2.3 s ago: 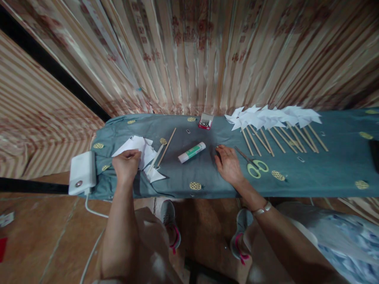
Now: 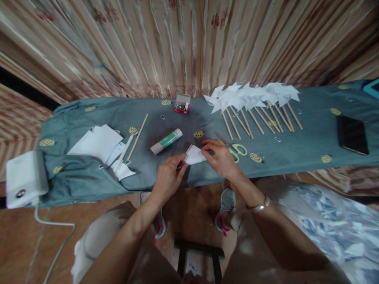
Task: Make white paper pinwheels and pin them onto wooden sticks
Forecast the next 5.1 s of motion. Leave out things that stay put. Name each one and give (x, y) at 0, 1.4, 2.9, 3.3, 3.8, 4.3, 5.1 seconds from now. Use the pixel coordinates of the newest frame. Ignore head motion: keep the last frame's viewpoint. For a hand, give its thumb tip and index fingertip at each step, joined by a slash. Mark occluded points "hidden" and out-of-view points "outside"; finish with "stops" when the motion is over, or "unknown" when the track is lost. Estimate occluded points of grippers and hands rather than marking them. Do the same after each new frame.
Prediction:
white paper square: (194, 155) (192, 155) (195, 156) (203, 145) (199, 152) (201, 160) (197, 167)
left hand: (186, 164)/(187, 156) (200, 181)/(199, 163) (185, 176)/(184, 158) (197, 165)/(208, 148) (200, 163)/(201, 160) (197, 172)/(198, 170) (190, 177)/(191, 169)
right hand: (203, 151)/(201, 153) (202, 150)/(200, 152) (205, 158)/(204, 151) (209, 155)/(206, 156) (212, 165)/(203, 159) (217, 169)/(208, 163) (205, 162)/(204, 164)

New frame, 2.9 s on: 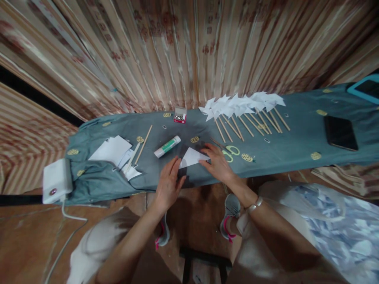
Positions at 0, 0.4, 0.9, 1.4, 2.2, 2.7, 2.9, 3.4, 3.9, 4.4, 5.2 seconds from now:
white paper square: (192, 158) (197, 147) (193, 153) (196, 160) (194, 167) (193, 165) (193, 165) (193, 164) (194, 164) (197, 164) (196, 166)
left hand: (184, 175)/(181, 160) (192, 164)/(200, 149) (195, 162)/(196, 160) (193, 171)/(194, 169) (188, 176)/(189, 169) (198, 188)/(201, 173) (198, 188)/(200, 172) (197, 187)/(199, 170) (198, 187)/(199, 170) (194, 187)/(198, 171) (186, 181)/(191, 175)
right hand: (201, 159)/(200, 153) (203, 156)/(201, 157) (205, 163)/(198, 159) (211, 167)/(203, 163) (201, 163)/(200, 165) (199, 163)/(198, 163) (199, 162)/(198, 162) (199, 162)/(198, 162) (199, 163)/(198, 161) (205, 165)/(203, 157) (210, 162)/(207, 156)

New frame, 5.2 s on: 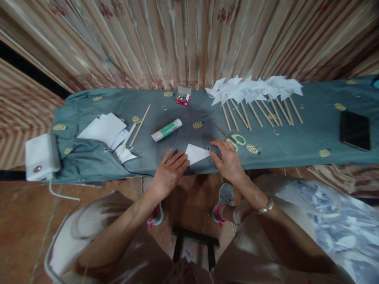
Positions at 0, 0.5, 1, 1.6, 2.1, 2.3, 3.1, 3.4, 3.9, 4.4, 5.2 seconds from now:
white paper square: (196, 154) (196, 149) (196, 151) (194, 151) (192, 143) (193, 144) (181, 123) (181, 117) (204, 132) (196, 122) (185, 117)
green-handled scissors: (231, 139) (231, 139) (231, 139) (231, 139) (231, 139) (231, 139) (222, 139) (222, 139) (232, 130) (226, 137) (204, 154)
left hand: (184, 168)/(190, 163) (188, 166)/(192, 158) (176, 171)/(180, 162) (182, 156)/(181, 144) (190, 146)/(188, 153) (194, 151)/(189, 159) (178, 127)/(175, 126) (178, 121)/(175, 119) (200, 134)/(197, 134) (192, 119)/(192, 123) (178, 116)/(183, 121)
right hand: (212, 151)/(209, 144) (209, 161)/(202, 155) (220, 161)/(211, 154) (204, 152)/(202, 149) (205, 147)/(202, 147) (208, 146)/(205, 146) (227, 146)/(226, 140) (224, 141)/(222, 135) (215, 134)/(222, 133) (217, 135)/(211, 137) (196, 162)/(191, 161)

